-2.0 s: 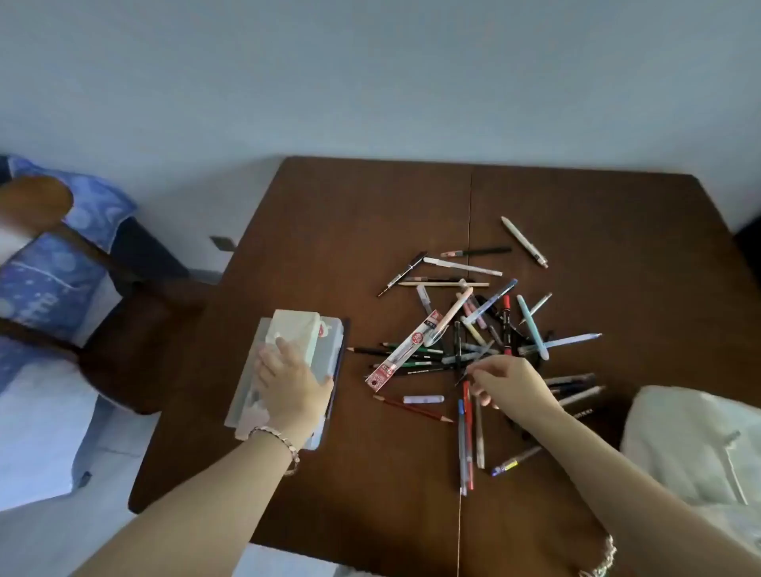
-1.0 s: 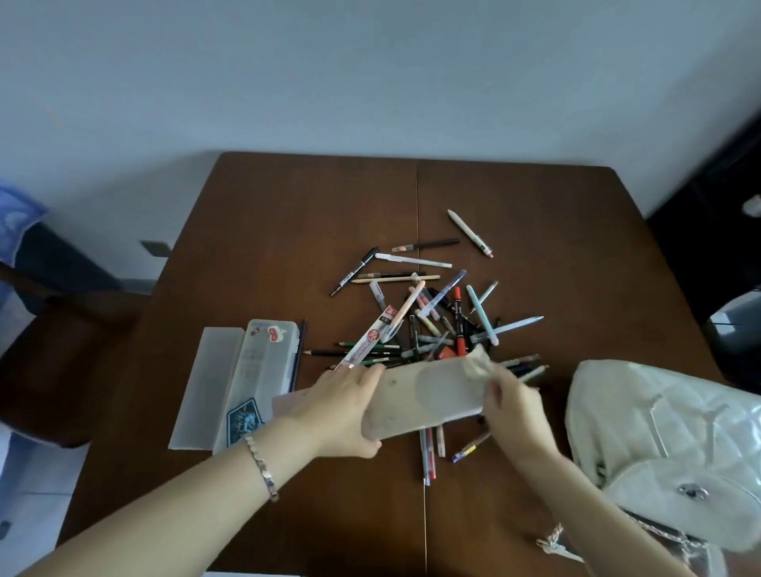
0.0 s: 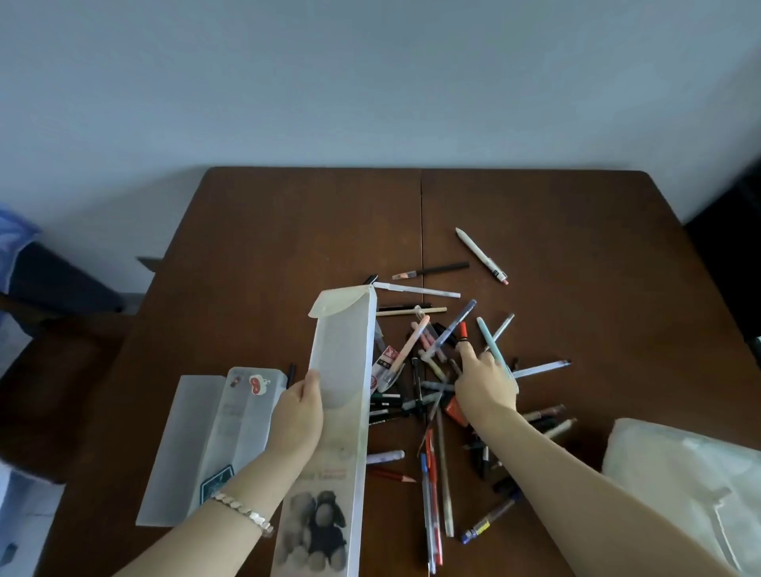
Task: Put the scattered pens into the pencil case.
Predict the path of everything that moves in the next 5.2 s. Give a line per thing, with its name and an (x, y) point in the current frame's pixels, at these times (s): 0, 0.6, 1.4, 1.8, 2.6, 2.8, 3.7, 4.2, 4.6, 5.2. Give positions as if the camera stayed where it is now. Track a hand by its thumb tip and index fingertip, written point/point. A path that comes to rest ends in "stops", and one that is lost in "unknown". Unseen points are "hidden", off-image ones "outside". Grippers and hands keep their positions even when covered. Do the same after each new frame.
white pencil case with teddy bear print: (333, 440) (322, 426) (337, 462) (370, 478) (336, 409) (328, 411) (377, 493) (374, 494) (341, 489) (332, 499)
red-capped marker: (464, 339) (440, 329) (452, 357) (393, 380) (366, 340) (356, 341) hidden hidden (372, 390) (363, 400)
black marker: (416, 378) (416, 378) (437, 345) (377, 410) (347, 345) (337, 347) hidden hidden hidden hidden
peach and pale blue pens: (426, 339) (426, 339) (426, 339) (426, 339) (426, 339) (423, 343) (430, 379) (400, 394) (346, 386) (339, 396)
left hand: (308, 365)/(319, 381) (302, 363)/(314, 386) (334, 376)/(337, 396) (362, 375)/(370, 406) (315, 337)/(321, 370) (308, 339)/(313, 371) (375, 380)/(382, 413) (364, 382)/(374, 401) (322, 390)/(331, 414) (313, 401)/(320, 420)
right hand: (468, 373)/(462, 346) (398, 320)/(407, 351) (430, 337)/(415, 352) (378, 359)/(379, 349) (457, 327)/(439, 317) (435, 354)/(401, 334) (406, 384)/(432, 330) (410, 388)/(402, 345) (472, 567)/(445, 534) (423, 452)/(441, 441)

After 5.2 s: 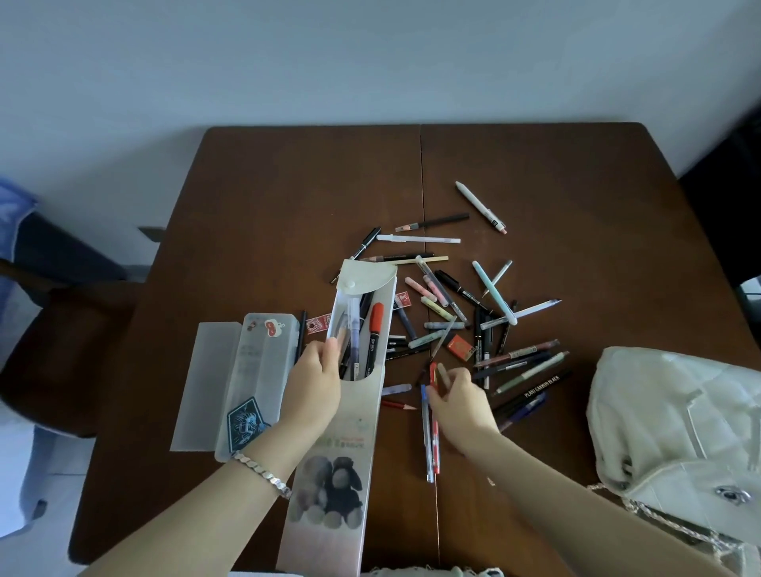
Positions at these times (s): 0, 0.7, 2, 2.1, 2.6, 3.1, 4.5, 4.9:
white pencil case with teddy bear print: (350, 419) (356, 421) (391, 439) (392, 440) (391, 433) (400, 421) (394, 427) (397, 403)
red-capped marker: (375, 333) (381, 344) hidden hidden (449, 366) (453, 363) (440, 364) (389, 304)
bunch of red, blue and grey pens: (435, 420) (463, 428) (432, 359) (432, 357) (429, 359) (429, 361) (423, 361) hidden
dark blue pen with yellow band: (523, 412) (523, 412) (523, 412) (523, 412) (523, 412) (532, 422) (469, 302) (420, 314)
left hand: (329, 334)/(335, 353) (336, 344)/(342, 366) (389, 344)/(396, 362) (390, 343)/(399, 362) (395, 337)/(400, 357) (397, 338)/(395, 351) (383, 344)/(387, 367) (395, 315)/(401, 340)
right hand: (429, 382)/(445, 374) (444, 404)/(457, 401) (421, 343)/(436, 290) (428, 341)/(440, 286) (477, 339)/(483, 307) (525, 407)/(539, 401) (465, 285)/(469, 260) (409, 306)/(438, 255)

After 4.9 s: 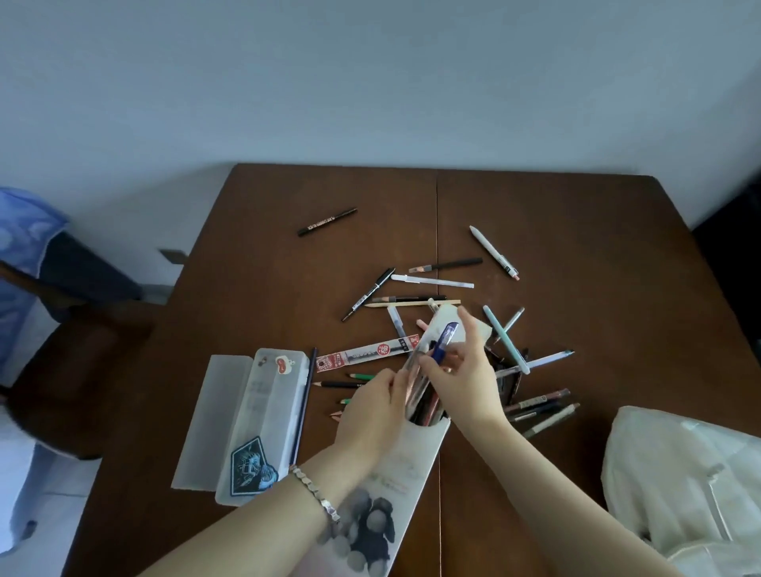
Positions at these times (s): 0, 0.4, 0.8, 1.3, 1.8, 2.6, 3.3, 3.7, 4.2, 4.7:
white pencil case with teddy bear print: (404, 454) (335, 352) (280, 281) (249, 237) (252, 236) (350, 361) (476, 541) (450, 504) (413, 411) (407, 423)
red-capped marker: (401, 348) (359, 292) (294, 234) (260, 202) (264, 195) (389, 295) hidden hidden (451, 343) (444, 360)
dark blue pen with yellow band: (432, 363) (331, 274) (260, 208) (224, 174) (224, 167) (335, 279) hidden hidden (442, 336) (435, 349)
black pen with white lettering: (327, 221) (327, 221) (327, 221) (341, 194) (367, 206) (498, 263) (454, 409) (430, 421) hidden hidden
black and clear gel pen: (369, 294) (369, 294) (362, 292) (303, 165) (315, 169) (432, 290) hidden hidden hidden hidden
light blue pen: (507, 339) (507, 339) (507, 339) (507, 339) (507, 339) (507, 339) (507, 339) (507, 339) (502, 328) (523, 377)
pale lavender pen: (539, 363) (539, 363) (539, 363) (539, 363) (539, 363) (539, 363) (539, 363) (539, 363) (539, 363) (555, 365)
left hand: (406, 362)/(410, 387) (310, 286)/(322, 307) (249, 231)/(261, 253) (219, 200)/(232, 220) (225, 192)/(237, 212) (330, 279)/(343, 308) (472, 418)/(482, 460) (462, 401)/(465, 431) (391, 333)/(405, 367) (387, 348)/(400, 379)
right hand: (420, 354)/(451, 304) (391, 262)/(392, 250) (363, 272)/(366, 261) (292, 160)/(281, 157) (293, 163)/(292, 156) (420, 238)/(408, 276) (500, 404)/(487, 386) (472, 397)/(448, 371) (512, 339)/(511, 328) (541, 383)/(520, 368)

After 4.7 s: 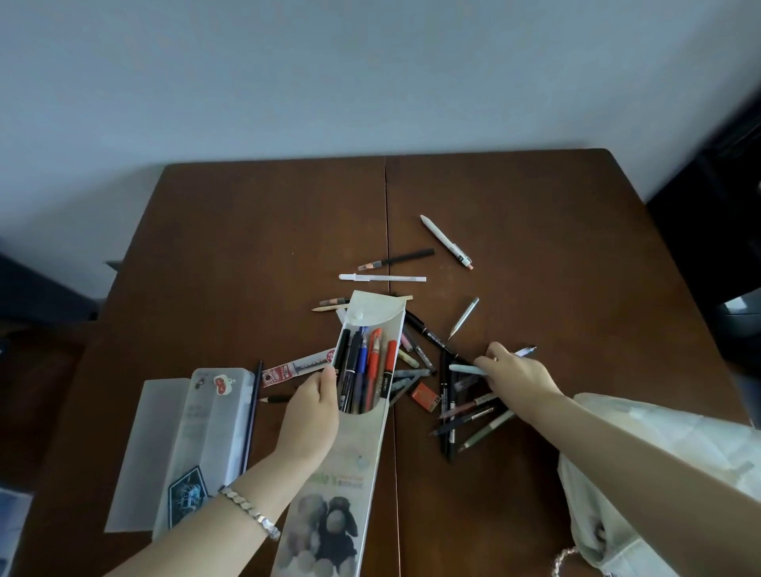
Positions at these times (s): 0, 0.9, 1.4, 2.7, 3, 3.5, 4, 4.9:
white pencil case with teddy bear print: (351, 440) (362, 460) (351, 499) (349, 488) (348, 489) (352, 496) (364, 512) (368, 527)
dark blue pen with yellow band: (360, 366) (382, 377) (384, 424) (378, 407) (375, 409) (382, 410) (401, 420) hidden
light blue pen: (482, 371) (428, 362) (458, 416) (366, 409) (363, 413) (370, 414) (388, 425) (388, 432)
bunch of pink, black and green pens: (473, 418) (473, 418) (473, 418) (473, 418) (488, 398) (487, 410) (463, 387) (442, 421)
left hand: (326, 361)/(342, 393) (326, 367)/(351, 371) (334, 408)/(348, 442) (327, 394)/(339, 426) (324, 397)/(337, 423) (330, 395)/(344, 423) (345, 406)/(366, 424) (356, 412)/(372, 429)
right hand: (498, 377)/(477, 363) (415, 373)/(420, 345) (427, 393)/(406, 433) (496, 403)/(528, 400) (500, 391)/(507, 398) (480, 390)/(487, 408) (445, 350)/(434, 371) (405, 407)/(419, 431)

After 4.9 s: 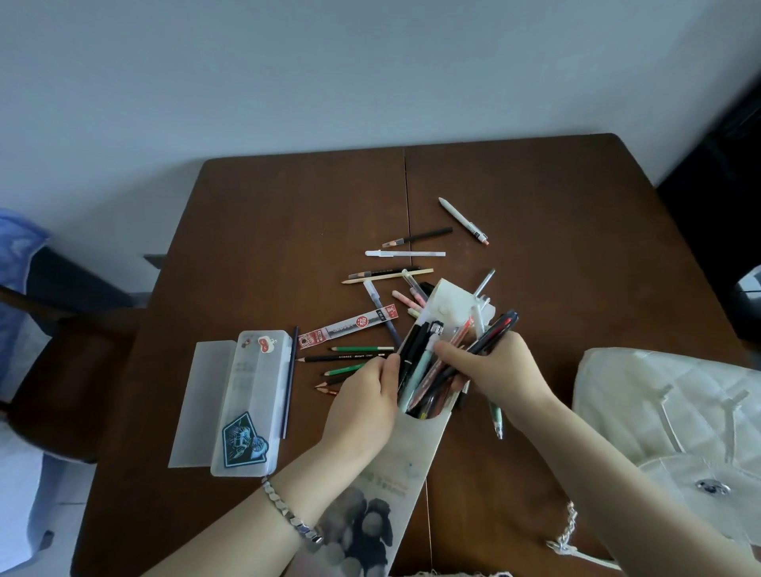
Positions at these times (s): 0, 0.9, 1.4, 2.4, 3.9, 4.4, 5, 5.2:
white pencil case with teddy bear print: (404, 443) (409, 443) (405, 455) (408, 446) (456, 386) (475, 368) (440, 365) (447, 365)
bunch of pink, black and green pens: (466, 357) (444, 378) (449, 403) (456, 391) hidden hidden hidden hidden
left hand: (392, 346)/(404, 367) (391, 348)/(405, 363) (392, 356)/(406, 371) (391, 345)/(405, 366) (484, 426)/(477, 359) (468, 421)/(468, 349) (468, 400)/(479, 363) (469, 403)/(479, 383)
right hand: (434, 341)/(446, 363) (416, 342)/(436, 334) (433, 347)/(434, 347) (446, 363)/(454, 321) (506, 316)/(500, 360) (509, 305)/(499, 344) (518, 305)/(509, 352) (523, 305)/(508, 353)

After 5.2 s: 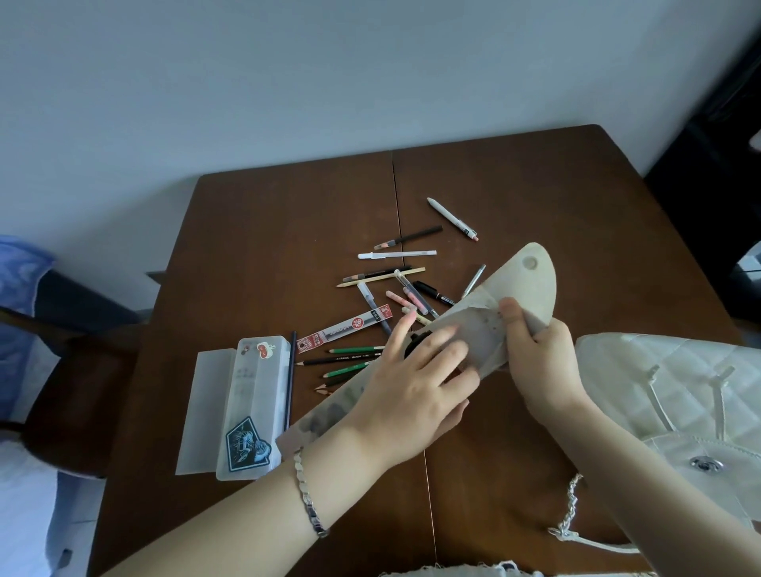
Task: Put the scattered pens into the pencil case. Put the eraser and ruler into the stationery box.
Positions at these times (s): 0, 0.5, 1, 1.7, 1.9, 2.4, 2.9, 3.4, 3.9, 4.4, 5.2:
white pencil case with teddy bear print: (434, 357) (441, 372) (443, 394) (422, 392) (409, 385) (414, 411) (416, 409) (419, 408) (421, 408) (398, 415) (179, 384)
left hand: (458, 393)/(467, 373) (443, 419)/(465, 384) (430, 453)/(420, 365) (404, 424)/(379, 349) (390, 417)/(373, 343) (385, 426)/(389, 354) (380, 428)/(393, 368) (381, 413)/(391, 376) (382, 409)/(398, 371) (381, 457)/(349, 392) (204, 396)/(153, 408)
right hand: (503, 294)/(492, 342) (485, 319)/(464, 357) (502, 343)/(483, 376) (496, 370)/(479, 392) (500, 383)/(479, 342) (464, 407)/(461, 413) (467, 427)/(480, 433) (474, 435)/(488, 412) (473, 428)/(496, 423) (420, 388)/(422, 352) (234, 432)/(239, 403)

